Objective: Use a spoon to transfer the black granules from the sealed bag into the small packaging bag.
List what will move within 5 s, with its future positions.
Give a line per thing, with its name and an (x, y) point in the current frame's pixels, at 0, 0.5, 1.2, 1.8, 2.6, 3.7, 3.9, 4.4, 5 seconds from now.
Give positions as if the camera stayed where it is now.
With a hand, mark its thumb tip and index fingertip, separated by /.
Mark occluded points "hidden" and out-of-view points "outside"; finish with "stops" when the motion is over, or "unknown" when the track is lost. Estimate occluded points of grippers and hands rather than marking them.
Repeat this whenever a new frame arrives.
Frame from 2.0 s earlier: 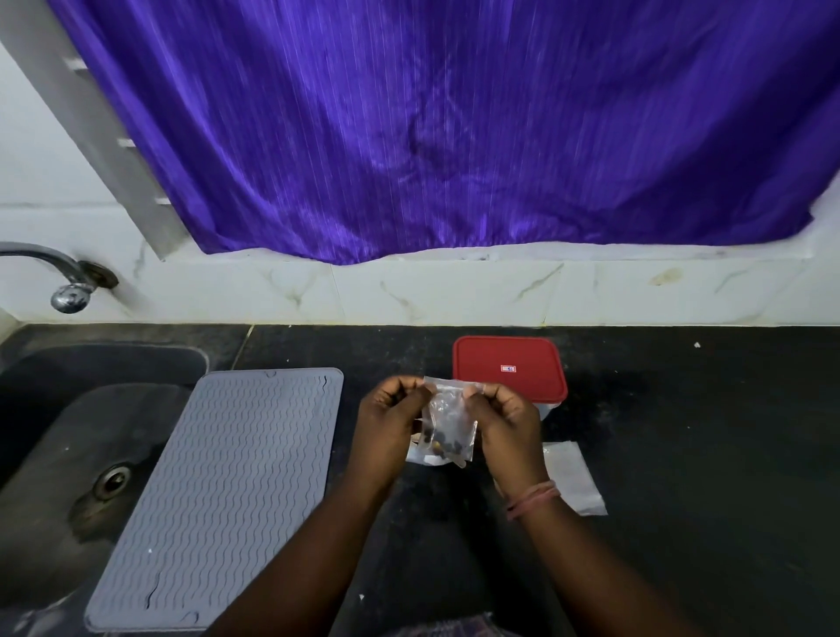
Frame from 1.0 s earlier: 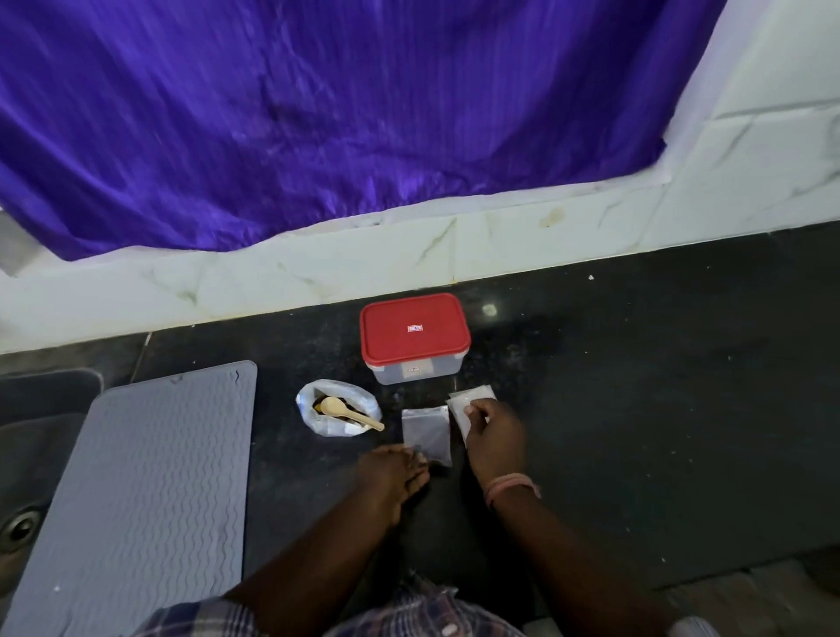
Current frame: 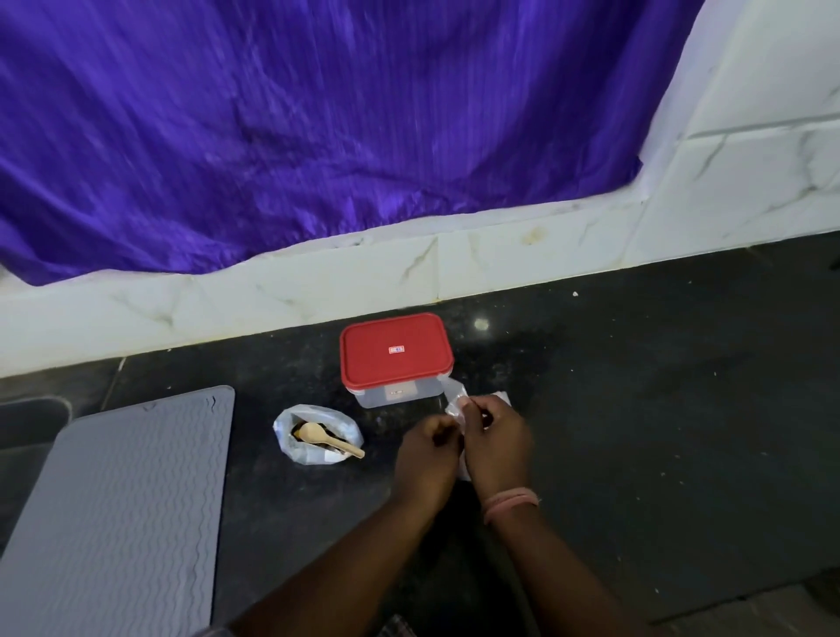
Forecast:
small clear zip bag: (454, 398) (391, 404) (332, 400) (342, 425) (237, 423) (291, 414) (293, 421) (275, 425) (269, 431)
small wooden spoon: (327, 439) (327, 439) (327, 439) (319, 440) (311, 441) (318, 423) (328, 425) (333, 431) (332, 446)
left hand: (457, 432)/(468, 431) (388, 414)/(395, 413) (347, 410)/(351, 417) (333, 434)/(328, 427) (215, 429)/(217, 430) (303, 422)/(310, 430) (291, 434)/(298, 436) (330, 440)/(316, 422) (310, 456)/(312, 439)
right hand: (468, 404)/(462, 411) (396, 426)/(388, 410) (351, 422)/(342, 418) (361, 423)/(358, 414) (336, 418)/(336, 424) (327, 444)/(330, 446) (337, 453)/(339, 455) (353, 438)/(348, 445) (360, 448)/(350, 447)

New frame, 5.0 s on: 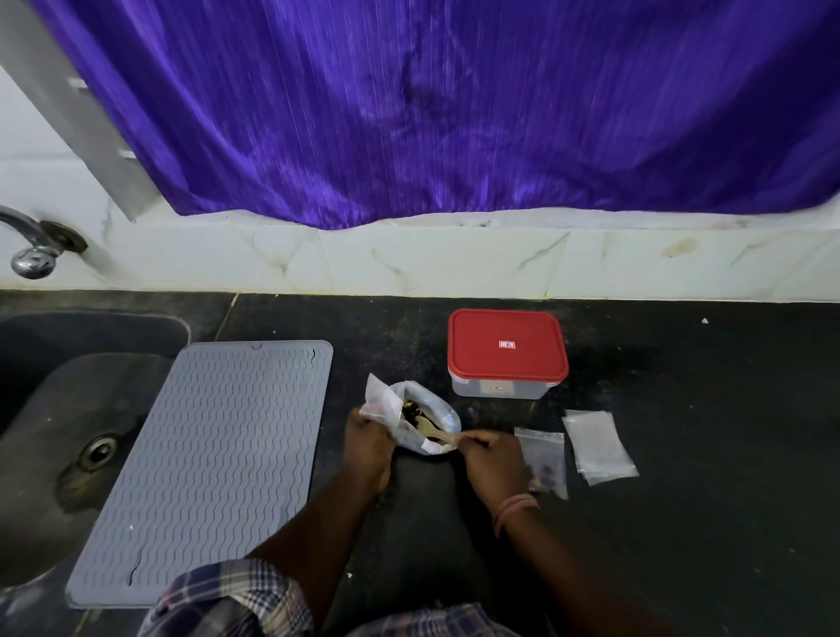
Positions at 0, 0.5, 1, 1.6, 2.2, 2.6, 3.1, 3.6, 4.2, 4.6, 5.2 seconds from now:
small clear zip bag: (381, 402) (382, 396) (373, 397) (385, 420) (383, 428) (379, 427) (407, 460) (410, 457) (409, 442) (405, 436) (398, 430)
small wooden spoon: (436, 431) (442, 427) (436, 421) (420, 410) (399, 412) (440, 401) (429, 405) (443, 412) (445, 410) (428, 399) (425, 397)
left hand: (415, 436)/(423, 421) (402, 415)/(402, 405) (358, 392)/(360, 386) (375, 392)/(368, 386) (371, 399)/(378, 394) (347, 403)/(355, 410) (400, 419)/(397, 414) (401, 413)/(404, 417) (391, 402)/(391, 407) (387, 399)/(391, 403) (374, 398)/(378, 399)
right hand: (461, 439)/(450, 434) (468, 435)/(458, 429) (464, 430)/(455, 426) (451, 413)/(438, 418) (422, 437)/(410, 415) (470, 413)/(463, 408) (441, 450)/(438, 438) (464, 419)/(451, 423) (477, 417)/(470, 410) (464, 403)/(454, 403) (461, 412)/(448, 397)

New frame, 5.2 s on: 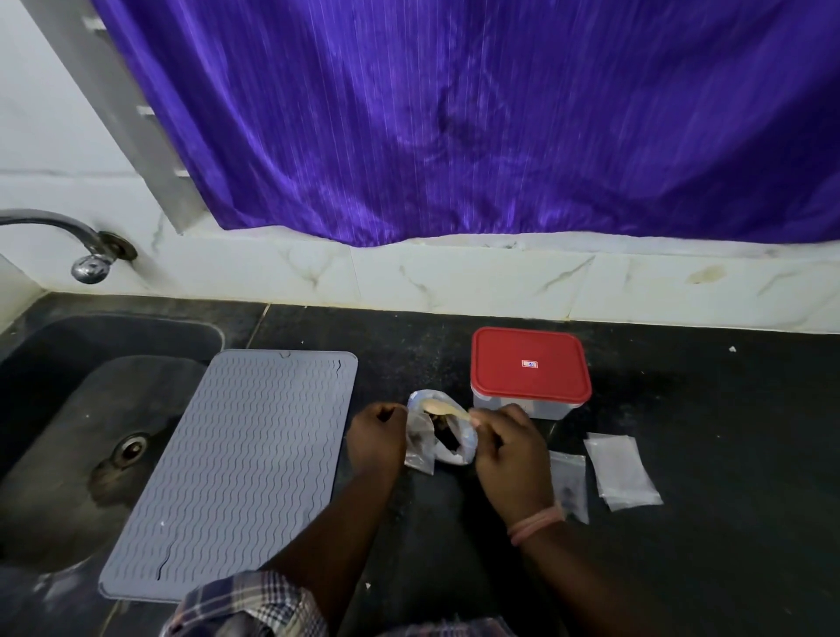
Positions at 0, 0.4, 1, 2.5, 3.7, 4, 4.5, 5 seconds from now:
small clear zip bag: (420, 443) (434, 471) (428, 474) (423, 452) (437, 405) (467, 390) (492, 398) (517, 431)
small wooden spoon: (449, 411) (454, 419) (451, 425) (444, 424) (459, 436) stops
left hand: (398, 410)/(402, 411) (426, 431)/(432, 436) (421, 434)/(425, 434) (411, 415)/(416, 418) (415, 373)/(418, 382) (457, 395)/(460, 395) (483, 376)/(486, 374) (515, 398)/(527, 406)
right hand: (484, 428)/(472, 413) (469, 439)/(463, 434) (474, 434)/(465, 431) (472, 429)/(460, 431) (449, 395)/(447, 383) (485, 380)/(479, 383) (511, 376)/(500, 376) (536, 402)/(527, 408)

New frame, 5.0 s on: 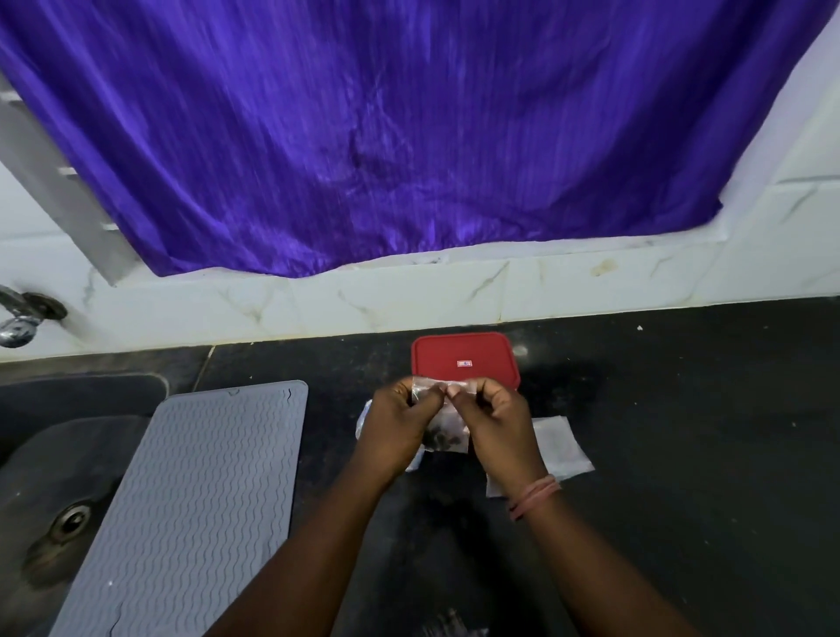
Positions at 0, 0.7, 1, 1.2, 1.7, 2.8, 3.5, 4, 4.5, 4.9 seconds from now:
small clear zip bag: (444, 416) (501, 462) (506, 505) (508, 496) (512, 459) (515, 458) hidden hidden (511, 450) (511, 450)
small clear zip bag: hidden hidden hidden hidden hidden (551, 445) (496, 410) (444, 420) (398, 415) (410, 400)
left hand: (438, 387)/(450, 393) (497, 434)/(502, 441) (499, 468)/(503, 485) (499, 461)/(504, 476) (517, 496)/(524, 482) (519, 476)/(521, 464) (502, 432)/(513, 422) (437, 415)/(446, 428) (389, 417)/(395, 415) (391, 410)/(394, 409)
right hand: (456, 388)/(451, 394) (514, 440)/(510, 438) (516, 476)/(514, 482) (519, 489)/(520, 502) (521, 483)/(520, 478) (560, 472)/(561, 470) (512, 432)/(498, 424) (459, 420)/(449, 420) (411, 417)/(401, 414) (425, 392)/(424, 396)

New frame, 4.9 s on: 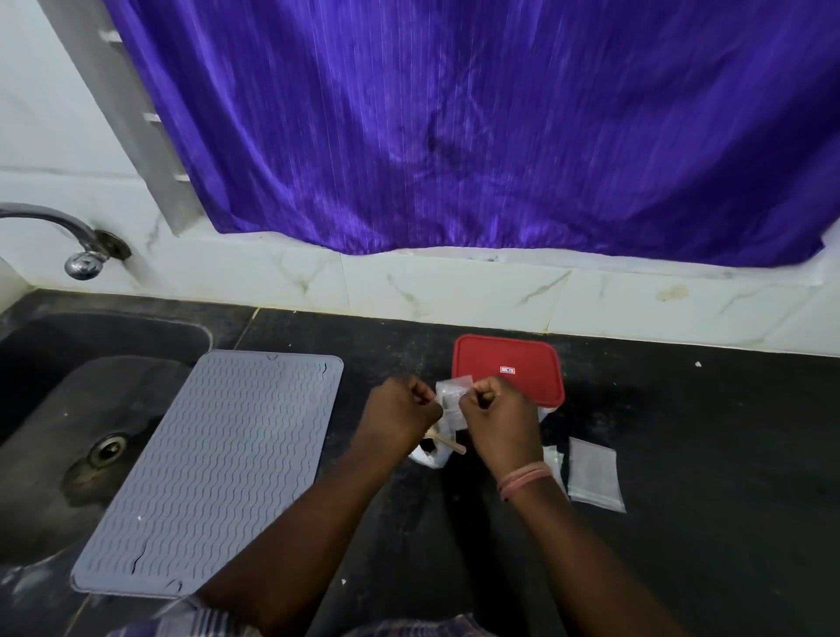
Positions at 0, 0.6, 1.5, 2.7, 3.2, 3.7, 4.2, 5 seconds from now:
small clear zip bag: (453, 401) (441, 400) (377, 406) (412, 410) (409, 402) (399, 400) (391, 406) (403, 407)
small wooden spoon: (445, 441) (445, 441) (435, 425) (450, 443) (456, 444) (460, 435) (455, 439) (430, 412)
left hand: (431, 407)/(434, 406) (414, 401)/(424, 390) (369, 417)/(379, 427) (417, 438)/(415, 432) (413, 415)/(416, 424) (375, 411)/(381, 411) (369, 404)/(364, 394) (390, 400)/(391, 398)
right hand: (469, 394)/(468, 399) (456, 398)/(451, 394) (456, 433)/(456, 445) (472, 443)/(465, 453) (477, 442)/(471, 443) (490, 435)/(480, 437) (481, 440)/(471, 440) (462, 410)/(454, 422)

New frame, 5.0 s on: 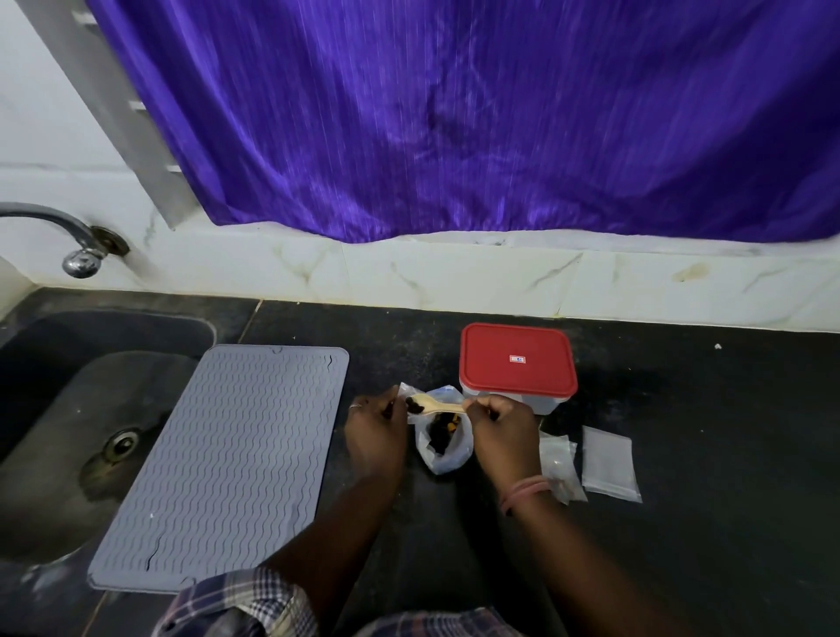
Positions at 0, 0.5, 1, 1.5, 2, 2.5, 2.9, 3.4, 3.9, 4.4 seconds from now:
small wooden spoon: (437, 406) (418, 394) (460, 425) (458, 440) (463, 438) (461, 419) (443, 407) (424, 407) (432, 406) (457, 423)
left hand: (396, 395)/(397, 392) (389, 396)/(402, 402) (378, 401)/(381, 406) (398, 424)/(400, 423) (404, 425)/(410, 424) (395, 413)/(394, 413) (396, 413)/(402, 418) (404, 422)/(415, 429) (388, 419)/(400, 425) (432, 419)/(415, 426)
right hand: (471, 404)/(463, 416) (449, 424)/(435, 408) (484, 433)/(479, 436) (487, 438)/(479, 443) (493, 444)/(486, 442) (495, 425)/(491, 423) (477, 410)/(468, 418) (451, 403)/(441, 413) (455, 436)/(447, 424) (470, 454)/(472, 448)

